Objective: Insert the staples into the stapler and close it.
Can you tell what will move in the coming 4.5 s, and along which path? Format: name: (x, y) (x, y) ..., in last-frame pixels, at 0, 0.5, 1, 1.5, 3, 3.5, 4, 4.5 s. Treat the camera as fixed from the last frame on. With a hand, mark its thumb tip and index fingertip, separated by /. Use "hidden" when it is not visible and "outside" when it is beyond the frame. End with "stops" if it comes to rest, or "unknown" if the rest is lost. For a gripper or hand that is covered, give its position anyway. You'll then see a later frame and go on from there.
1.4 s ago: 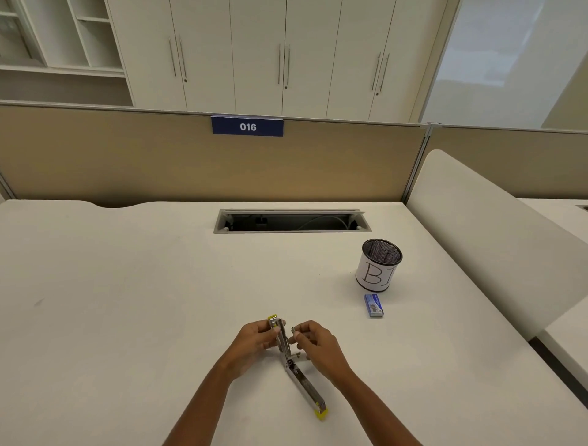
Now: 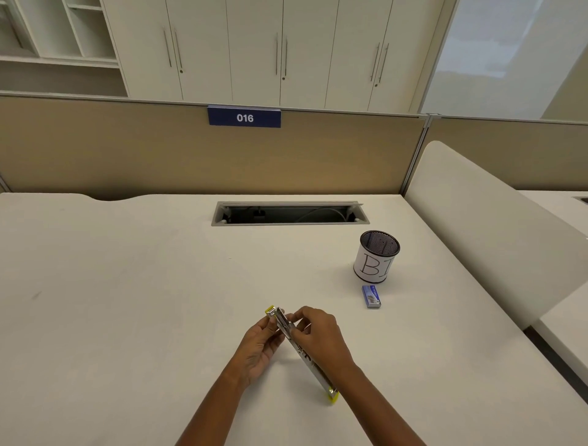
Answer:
metal stapler with yellow ends: (301, 351) (304, 351) (304, 346) (301, 350) (297, 354) (295, 320) (306, 330) (304, 322)
left hand: (276, 314)/(286, 311) (278, 316)/(288, 314) (278, 310)/(290, 312) (283, 315)/(295, 314) (278, 312)/(290, 314) (281, 306)/(308, 318) (297, 304)/(312, 314) (291, 309)/(309, 317)
right hand: (290, 320)/(290, 317) (293, 322)/(293, 319) (288, 313)/(295, 320) (288, 308)/(290, 319) (291, 376)/(289, 317) (296, 323)/(296, 302) (298, 336)/(293, 320) (300, 331)/(296, 328)

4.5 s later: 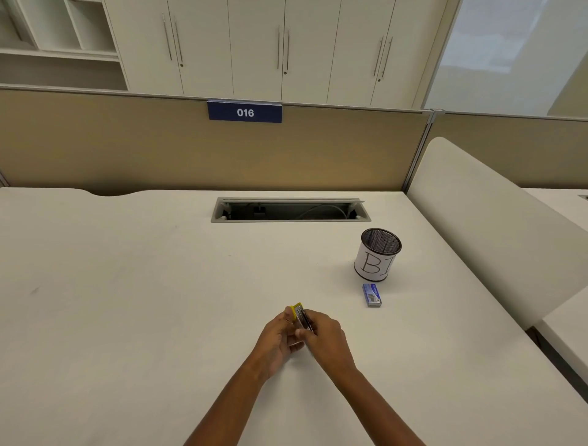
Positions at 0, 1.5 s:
metal stapler with yellow ends: (303, 321) (289, 306)
left hand: (290, 307)/(309, 316) (270, 311)/(260, 290)
right hand: (299, 330)/(296, 326) (285, 304)/(301, 296)

